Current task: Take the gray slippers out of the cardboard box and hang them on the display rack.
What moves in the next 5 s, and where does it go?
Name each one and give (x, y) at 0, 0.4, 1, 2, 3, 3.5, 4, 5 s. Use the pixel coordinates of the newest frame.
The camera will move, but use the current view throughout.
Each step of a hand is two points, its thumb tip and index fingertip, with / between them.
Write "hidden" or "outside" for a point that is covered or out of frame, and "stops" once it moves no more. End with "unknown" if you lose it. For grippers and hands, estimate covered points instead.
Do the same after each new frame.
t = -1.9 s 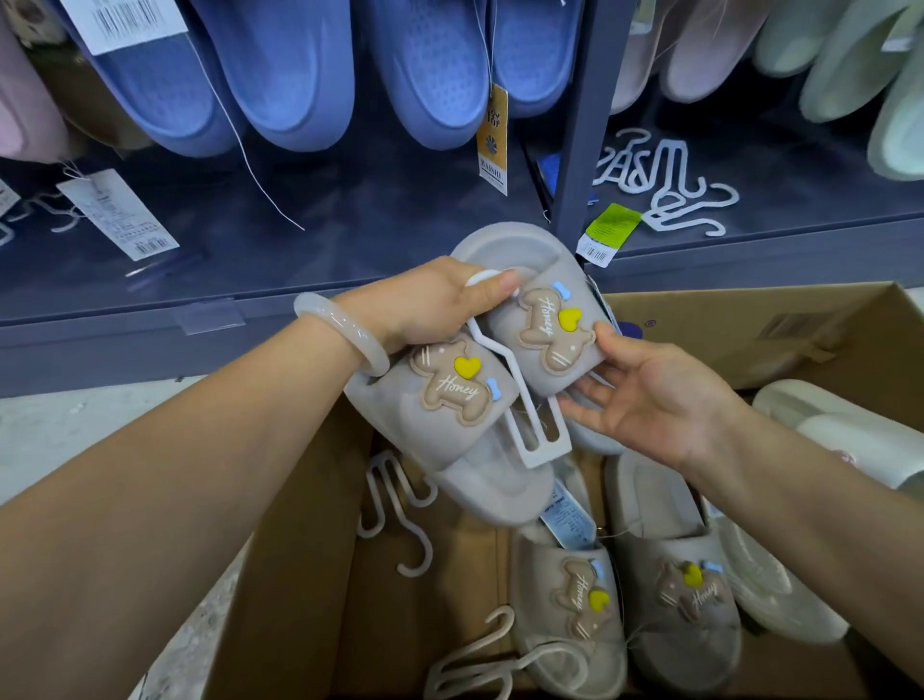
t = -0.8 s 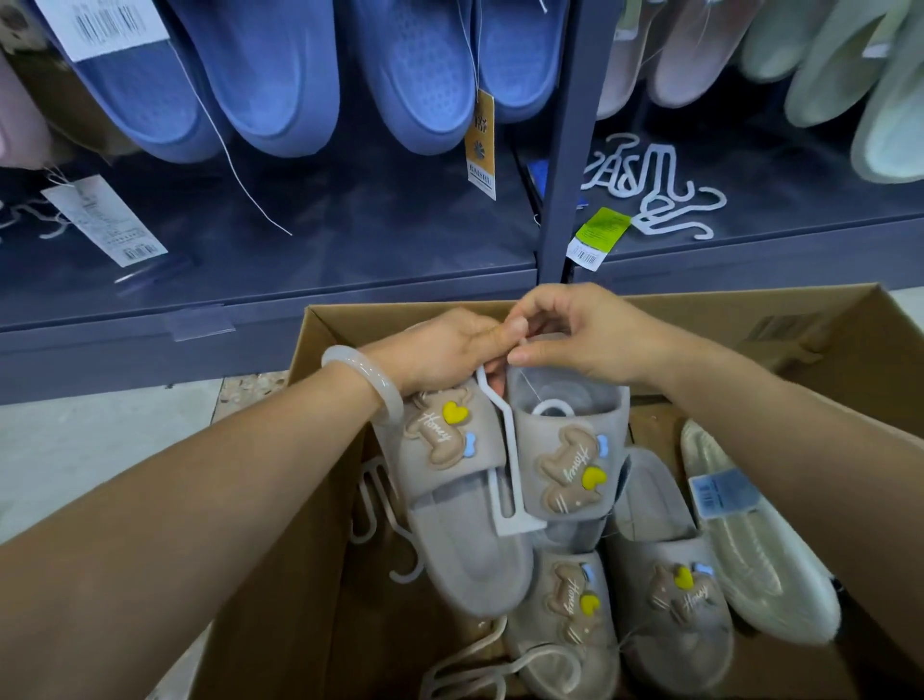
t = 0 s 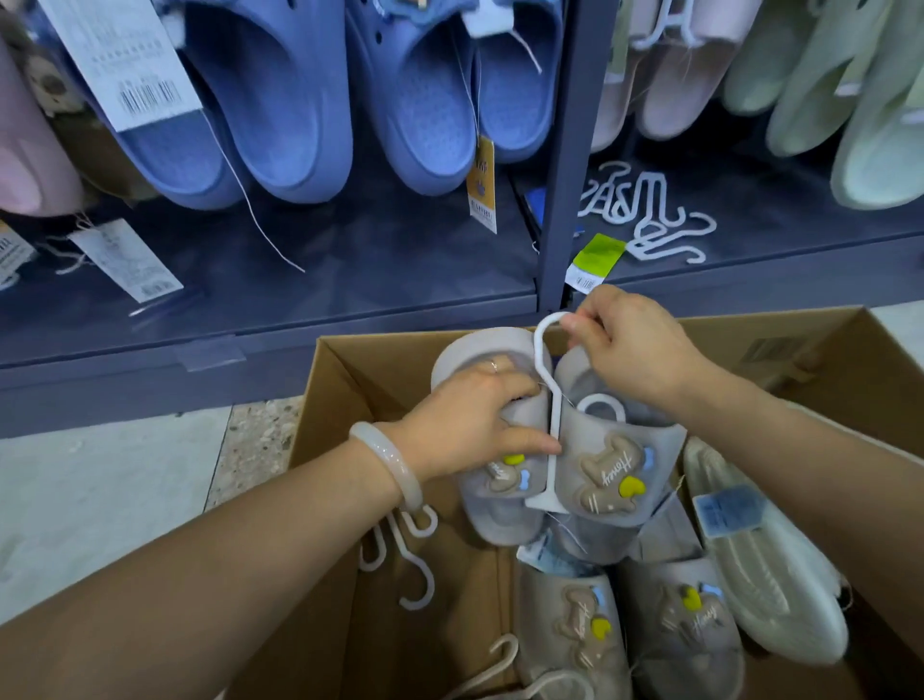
gray slipper pair on hanger: (556, 447) (508, 305) outside hidden hidden hidden hidden hidden
left hand: (570, 449)/(533, 403) (537, 193)/(501, 90) outside unknown
right hand: (559, 306)/(575, 321) (536, 114)/(562, 141) outside unknown

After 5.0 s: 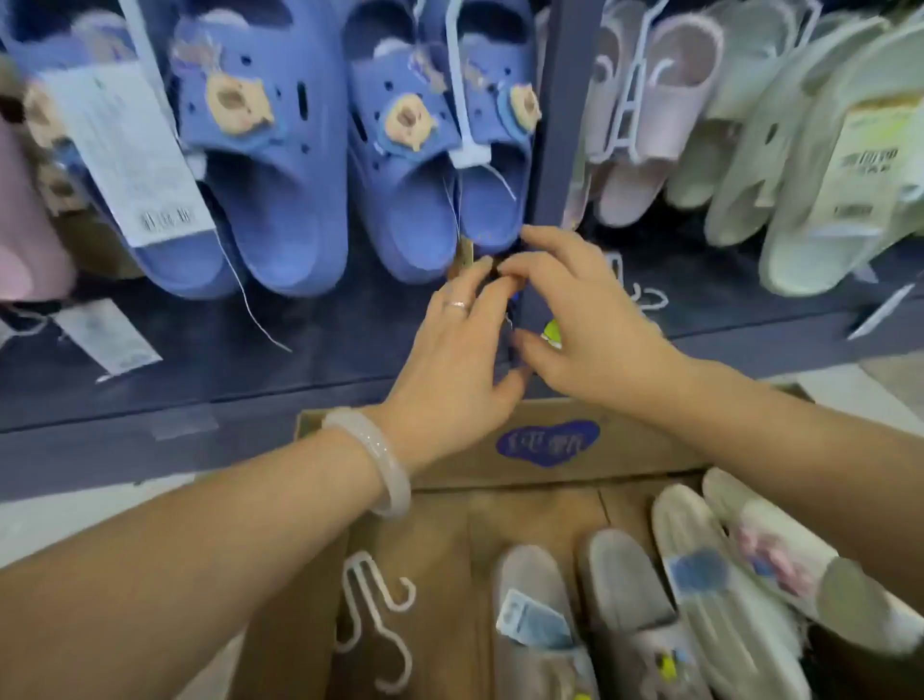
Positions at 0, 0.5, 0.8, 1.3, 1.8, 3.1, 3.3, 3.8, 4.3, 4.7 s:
gray slipper pair: (595, 628) (595, 628) (595, 628) (595, 628) (604, 677) (529, 667) (529, 667) (529, 667) (529, 667) (522, 663)
white plastic hanger: (372, 613) (372, 613) (394, 638) (437, 533) (514, 571) (494, 500) (506, 486) (549, 522) (572, 664) (555, 672)
left hand: (525, 358)/(511, 281) (425, 553)/(429, 541) (381, 597)/(415, 554) (439, 505)/(431, 516) (513, 509)/(520, 529) (468, 436)/(483, 450) (469, 445)/(487, 445) (486, 546)/(520, 519) (493, 562)/(494, 588) (476, 614)/(468, 634)
right hand: (520, 335)/(502, 273) (525, 531)/(505, 476) (511, 568)/(498, 533) (512, 554)/(513, 525) outside/(557, 624) (526, 520)/(521, 530) (524, 481)/(509, 489) (561, 516)/(538, 519) (591, 656)/(589, 669) (575, 677)/(582, 697)

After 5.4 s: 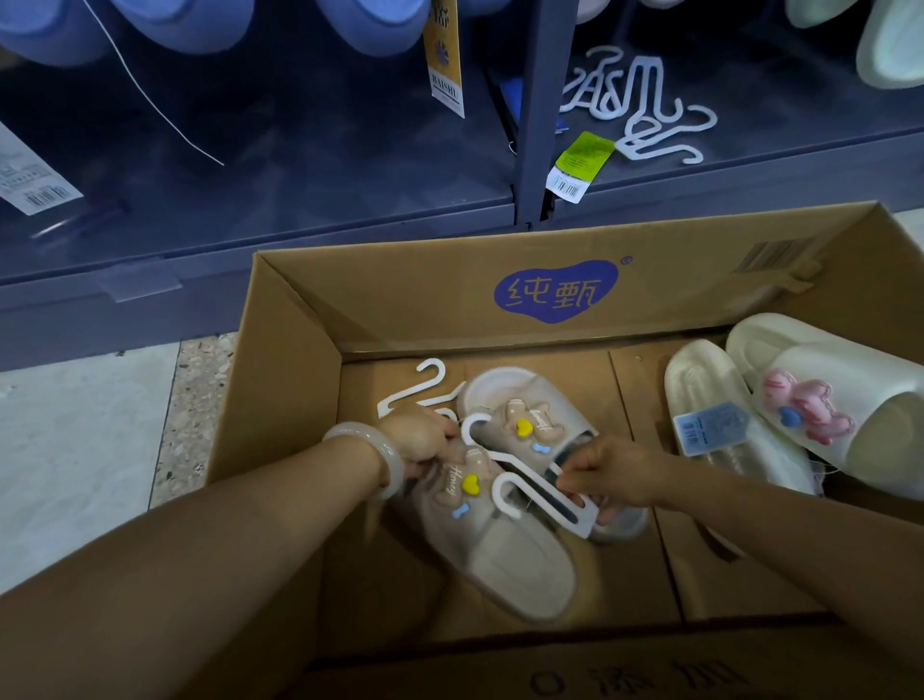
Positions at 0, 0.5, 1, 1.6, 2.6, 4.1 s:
gray slipper pair: (517, 491) (522, 492) (525, 493) (534, 492) (535, 491) (534, 520)
white plastic hanger: (531, 479) (515, 461) (518, 465) (534, 451) (531, 481) (517, 484)
left hand: (457, 459)/(471, 450) (464, 459)/(482, 447) (483, 407)/(482, 417) (502, 380)/(500, 387) (488, 411)/(483, 424) (475, 410)/(477, 397)
right hand: (556, 480)/(560, 495) (534, 469)/(557, 493) (563, 503)/(547, 500) (541, 469)/(511, 369) (558, 434)/(546, 377) (484, 452)/(493, 437)

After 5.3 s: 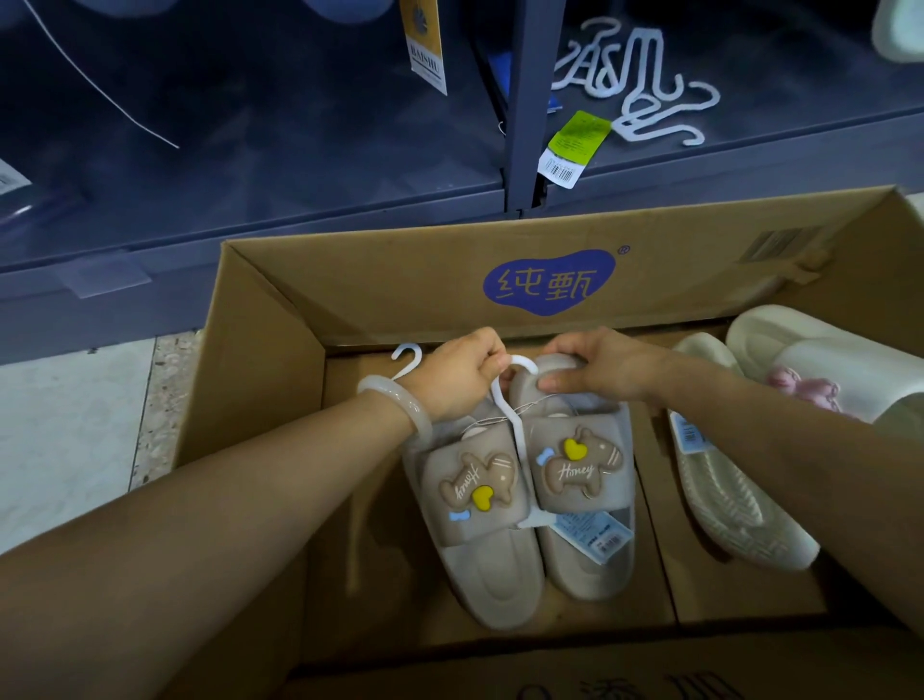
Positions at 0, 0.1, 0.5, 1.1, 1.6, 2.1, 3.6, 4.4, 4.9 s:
gray slipper pair: (530, 491) (528, 486) (540, 473) (522, 481) (481, 391) hidden hidden hidden hidden
white plastic hanger: (520, 440) (518, 435) (535, 427) (520, 422) (479, 321) hidden hidden hidden hidden
left hand: (506, 349)/(500, 361) (509, 343)/(501, 356) (511, 351)/(506, 349) (519, 380)/(524, 382) (477, 246)/(475, 242) unknown
right hand: (534, 385)/(529, 371) (530, 392)/(525, 375) (516, 348)/(528, 356) (501, 343)/(505, 349) (456, 201)/(472, 223) unknown

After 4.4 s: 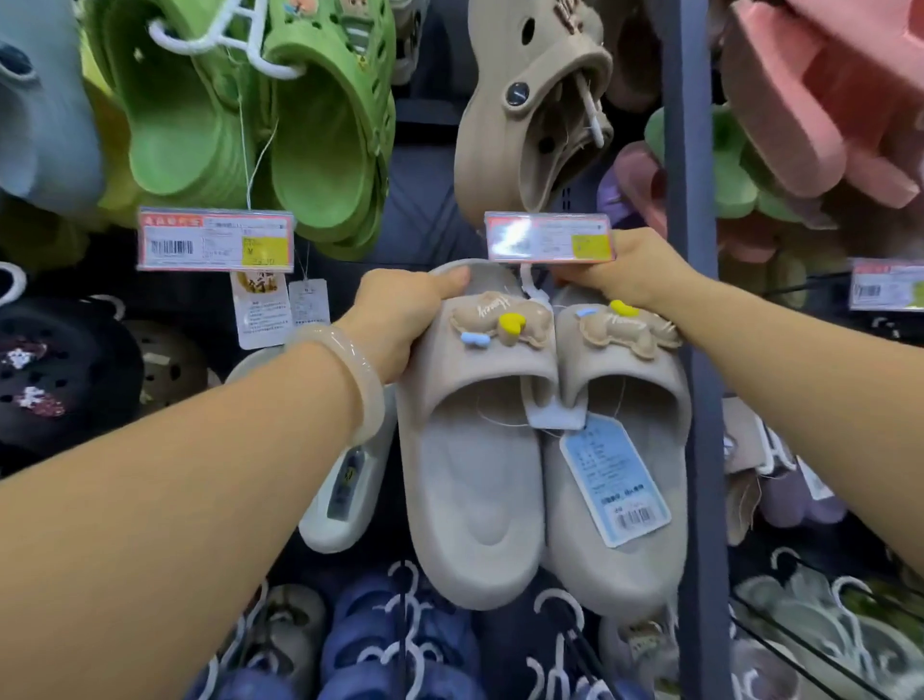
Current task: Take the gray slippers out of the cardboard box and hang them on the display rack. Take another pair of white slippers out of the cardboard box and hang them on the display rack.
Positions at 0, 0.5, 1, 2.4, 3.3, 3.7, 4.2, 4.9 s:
gray slipper pair: (546, 426) (568, 434) (533, 429) (542, 420) hidden hidden hidden hidden
white plastic hanger: (552, 368) (578, 391) (545, 384) (545, 304) hidden hidden hidden hidden
left hand: (476, 276)/(460, 295) (501, 401)/(405, 350) (512, 520)/(453, 405) (570, 525)/(613, 362) outside outside unknown
right hand: (550, 268)/(550, 245) (693, 302)/(706, 260) (549, 479)/(640, 345) (564, 524)/(614, 348) outside outside unknown

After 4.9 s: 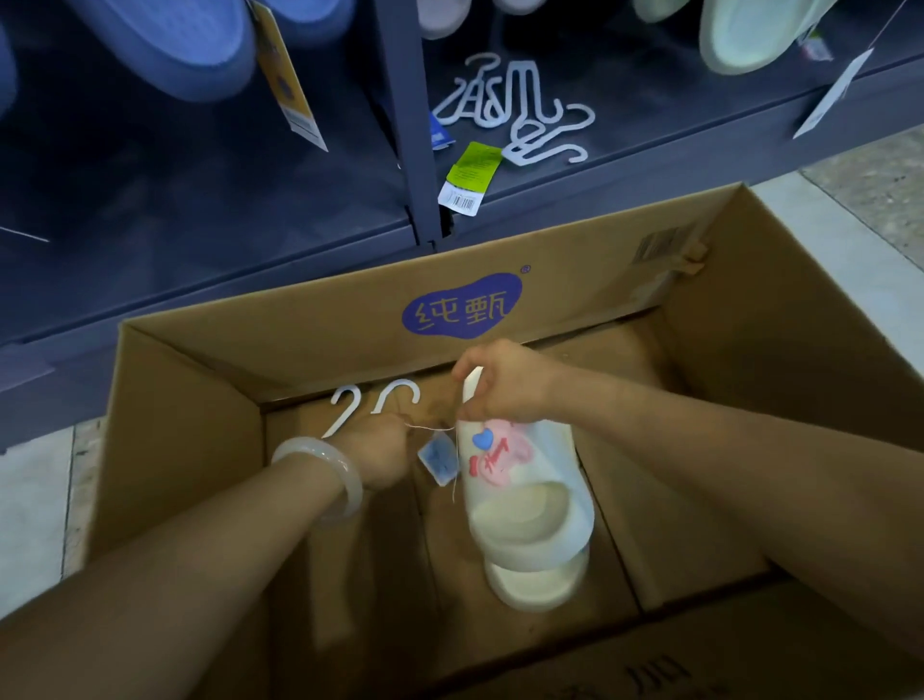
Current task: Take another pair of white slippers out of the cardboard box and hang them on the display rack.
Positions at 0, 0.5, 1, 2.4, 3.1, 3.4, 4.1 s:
white slipper pair with pink charms: (523, 483) (491, 485) (482, 497) (492, 400) (453, 441) (409, 474) (407, 482)
left hand: (414, 437)/(419, 438) (488, 491)/(464, 432) (449, 409)/(432, 449) (396, 420)/(393, 434) (408, 371)/(486, 402) (365, 392)/(406, 402) (381, 481)/(382, 389)
right hand: (446, 410)/(448, 384) (534, 376)/(511, 371) (571, 510)/(543, 480) (616, 336)/(583, 331) (507, 345)/(494, 336) (409, 413)/(388, 428) (454, 470)/(457, 374)

